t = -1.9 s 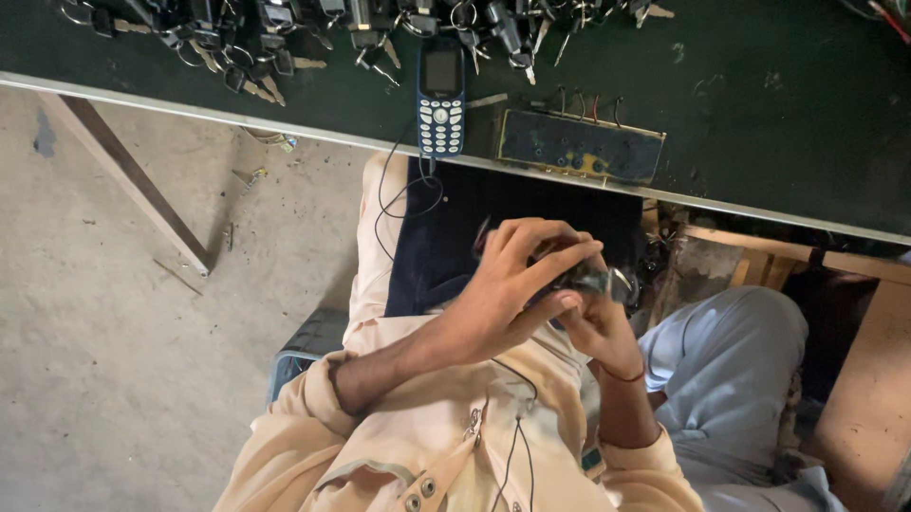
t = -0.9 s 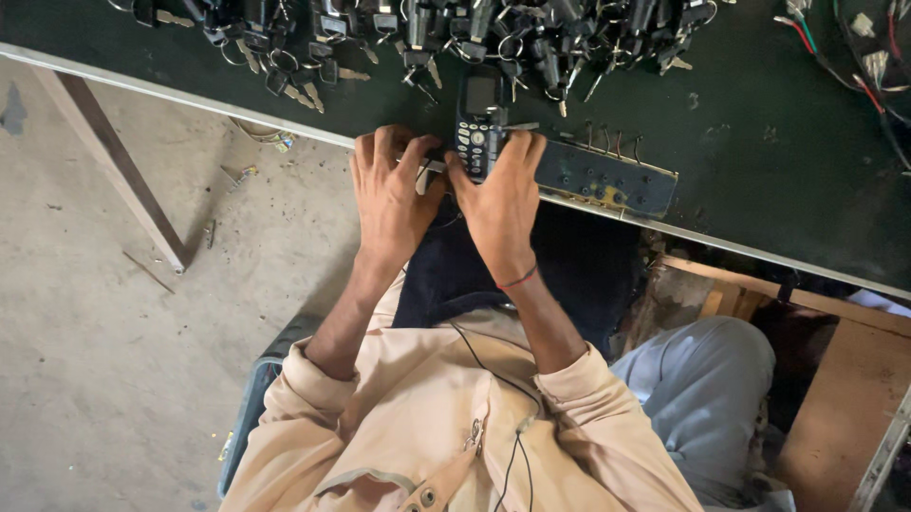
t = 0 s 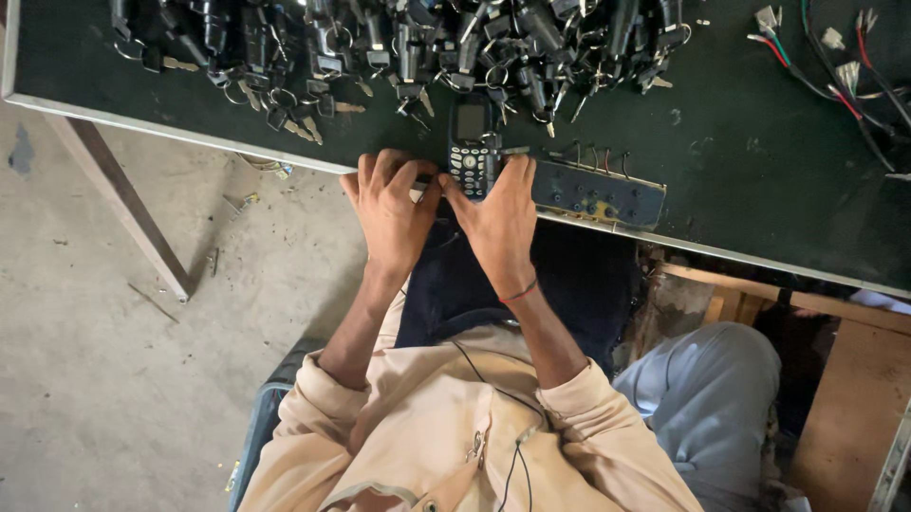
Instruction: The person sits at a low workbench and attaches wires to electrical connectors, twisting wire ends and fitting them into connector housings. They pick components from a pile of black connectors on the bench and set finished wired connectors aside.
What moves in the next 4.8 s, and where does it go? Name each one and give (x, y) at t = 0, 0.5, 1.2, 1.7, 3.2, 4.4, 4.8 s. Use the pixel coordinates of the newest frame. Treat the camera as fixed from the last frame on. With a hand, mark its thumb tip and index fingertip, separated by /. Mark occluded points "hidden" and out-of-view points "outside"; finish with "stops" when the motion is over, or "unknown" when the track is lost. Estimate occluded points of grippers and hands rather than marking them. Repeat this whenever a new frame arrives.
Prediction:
black ignition switch with keys and wire lead: (487, 165) (483, 172) (542, 197) (629, 303) (573, 316) (517, 262) (622, 309)
left hand: (437, 182)/(430, 170) (439, 182)/(431, 167) (419, 163)/(421, 148) (580, 296)/(598, 257) (579, 332)/(599, 299) (480, 246)/(477, 214) (611, 323)/(622, 280)
right hand: (442, 177)/(503, 156) (444, 182)/(497, 159) (513, 203)/(550, 189) (646, 310)/(623, 296) (569, 331)/(548, 312) (715, 346)/(717, 327) (633, 312)/(632, 286)

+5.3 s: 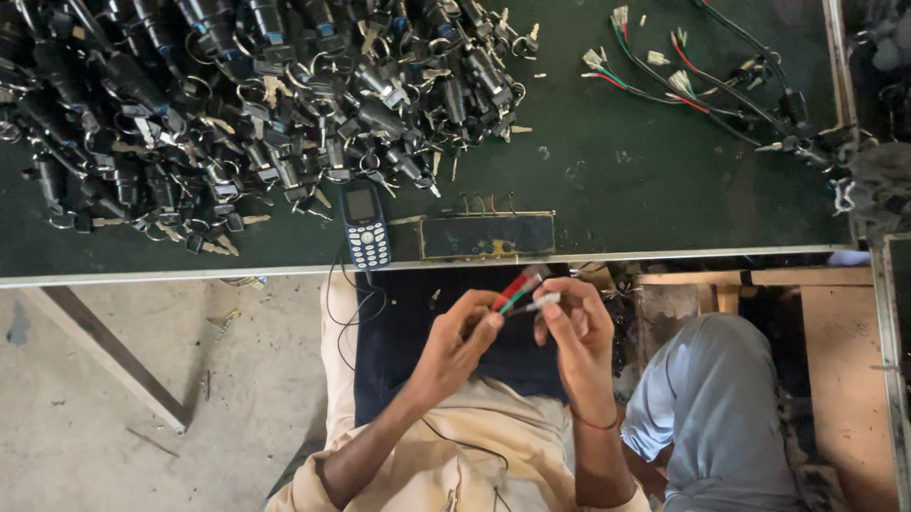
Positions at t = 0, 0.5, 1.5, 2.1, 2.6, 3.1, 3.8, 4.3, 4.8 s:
black ignition switch with keys and wire lead: (510, 302) (499, 308) (511, 341) (507, 343) (484, 315) (481, 317) (485, 323) stops
left hand: (495, 316)/(503, 310) (483, 307)/(489, 301) (500, 329)/(508, 338) (514, 352)/(509, 326) (480, 309)/(478, 310) (482, 302)/(471, 304) (484, 300)/(473, 303) (486, 300)/(474, 303) (490, 295)/(476, 294)
right hand: (549, 304)/(553, 281) (548, 310)/(559, 303) (524, 320)/(514, 310) (533, 310)/(524, 316) (509, 302)/(501, 291) (520, 303)/(514, 288) (523, 291)/(505, 291) (525, 288)/(505, 294) (509, 277)/(499, 295)

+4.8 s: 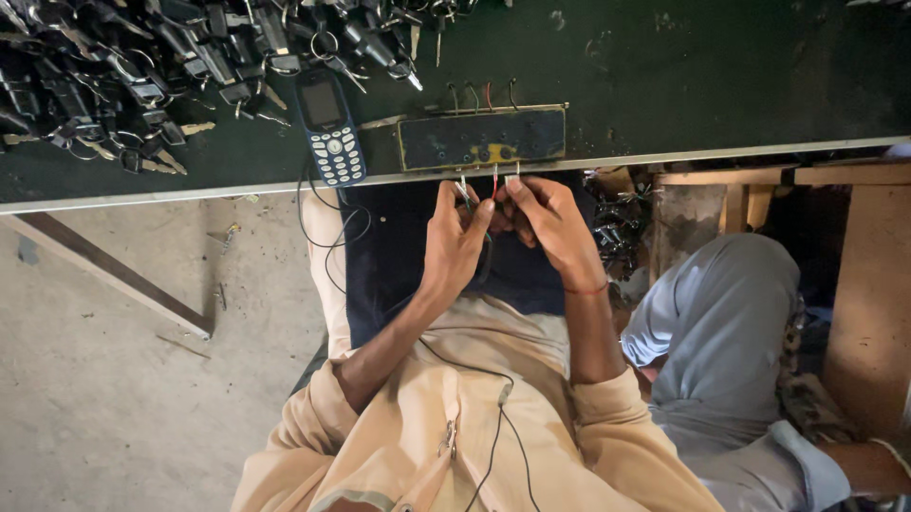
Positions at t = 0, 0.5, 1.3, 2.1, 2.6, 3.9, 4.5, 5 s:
black ignition switch with keys and wire lead: (487, 236) (492, 219) (491, 248) (495, 252) (489, 247) (481, 248) (478, 243) (550, 276)
left hand: (490, 203)/(474, 201) (490, 201)/(477, 193) (475, 196)/(483, 205) (487, 196)/(482, 217) (486, 179)/(482, 199) (472, 174)/(461, 196) (471, 172)/(466, 200) (533, 297)/(550, 261)
right hand: (511, 181)/(501, 201) (518, 165)/(502, 186) (519, 169)/(503, 182) (503, 180)/(496, 190) (502, 178)/(493, 187) (501, 200)/(484, 197) (509, 252)/(498, 220) (573, 270)/(573, 281)

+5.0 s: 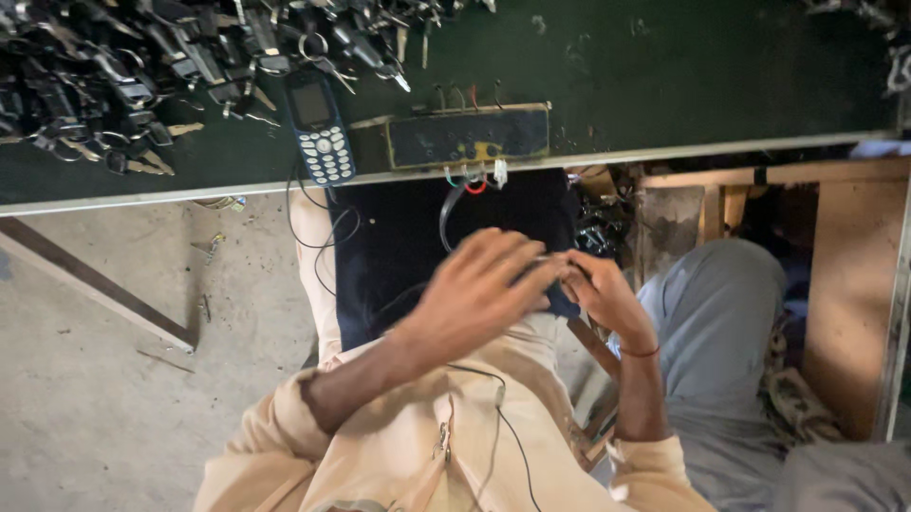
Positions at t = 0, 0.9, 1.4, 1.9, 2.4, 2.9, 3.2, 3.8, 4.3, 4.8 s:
black ignition switch with keys and wire lead: (538, 273) (553, 261) (558, 252) (553, 250) (553, 254) (549, 268) (552, 262) (506, 243) (510, 241) (521, 241)
left hand: (522, 291)/(538, 255) (533, 274)/(531, 258) (571, 286)/(570, 236) (545, 267)/(565, 227) (537, 261)/(583, 207) (535, 261)/(579, 209) (542, 274)/(570, 227) (522, 249)/(489, 148) (516, 251)/(499, 149) (527, 246)/(521, 170)
right hand: (560, 269)/(561, 279) (592, 266)/(585, 272) (589, 267)/(589, 250) (571, 270)/(579, 269) (566, 268)/(564, 274) (558, 259)/(558, 287) (594, 279)/(595, 270) (584, 221)/(569, 194) (549, 222)/(531, 198) (555, 222)/(528, 194)

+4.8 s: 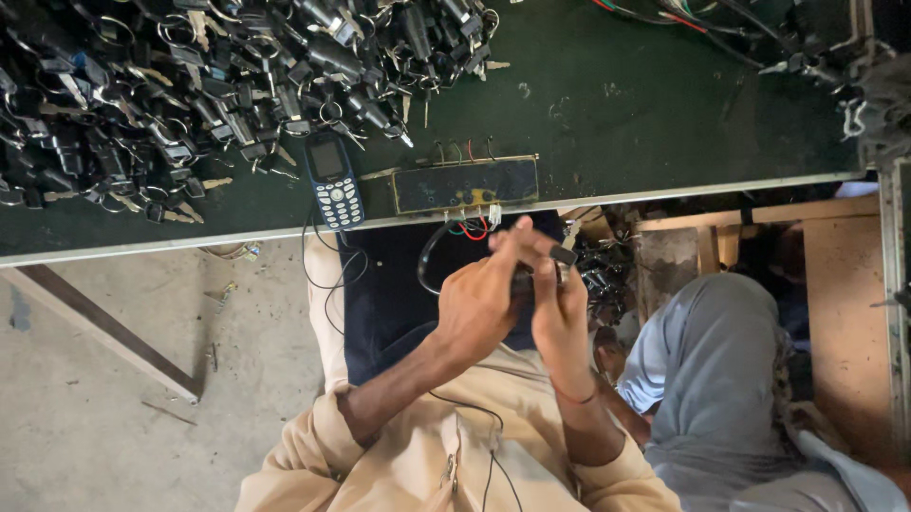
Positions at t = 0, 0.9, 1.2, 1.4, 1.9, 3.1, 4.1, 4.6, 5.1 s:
black ignition switch with keys and wire lead: (515, 279) (494, 304) (487, 319) (486, 313) (500, 320) (674, 319) (577, 314) hidden hidden
left hand: (522, 284)/(512, 214) (511, 321)/(511, 288) (514, 320)/(473, 286) (505, 314)/(477, 289) (490, 323)/(490, 305) (486, 289)/(489, 237) (488, 334)/(495, 293) (491, 304)/(498, 287) (477, 337)/(485, 315)
right hand: (545, 260)/(520, 236) (546, 298)/(545, 284) (526, 321)/(507, 292) (522, 307)/(505, 288) (510, 322)/(514, 290) (677, 336)/(666, 319) (555, 300)/(546, 291) (693, 225)/(666, 227) (616, 9)/outside

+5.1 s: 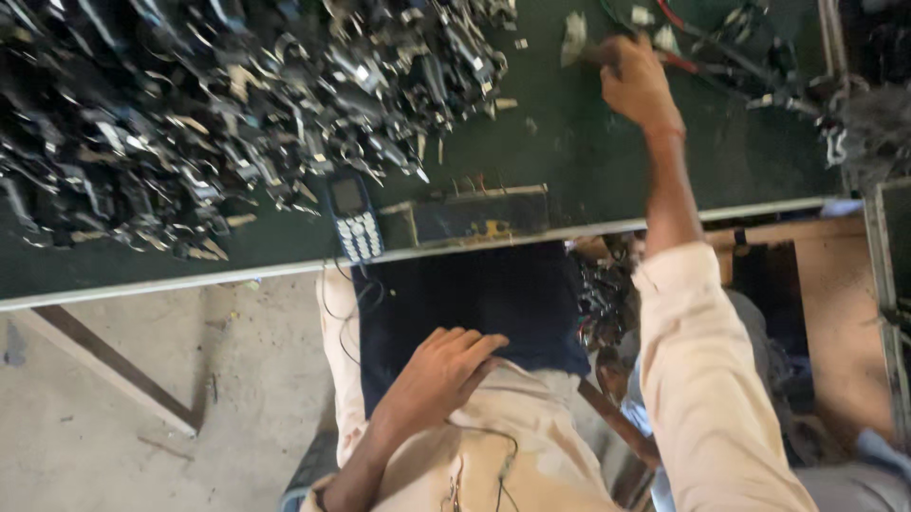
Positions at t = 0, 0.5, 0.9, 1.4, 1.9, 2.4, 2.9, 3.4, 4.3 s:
black ignition switch with keys and wire lead: (692, 60) (692, 60) (700, 89) (796, 44) (487, 239) (522, 290) (508, 299) (496, 293) (491, 311)
left hand: (494, 366)/(501, 343) (484, 359)/(492, 336) (488, 365)/(498, 342) (498, 358)/(514, 338) (494, 234)/(518, 222) (494, 298)/(512, 308) (490, 307)/(507, 312) (489, 307)/(498, 299) (495, 321)/(504, 312)
right hand: (613, 51)/(611, 15) (697, 80)/(704, 33) (688, 108)/(680, 79) outside (478, 313)/(473, 305) (560, 240)/(532, 241) (530, 264)/(520, 262) (550, 270)/(530, 276) (514, 292)/(511, 262)

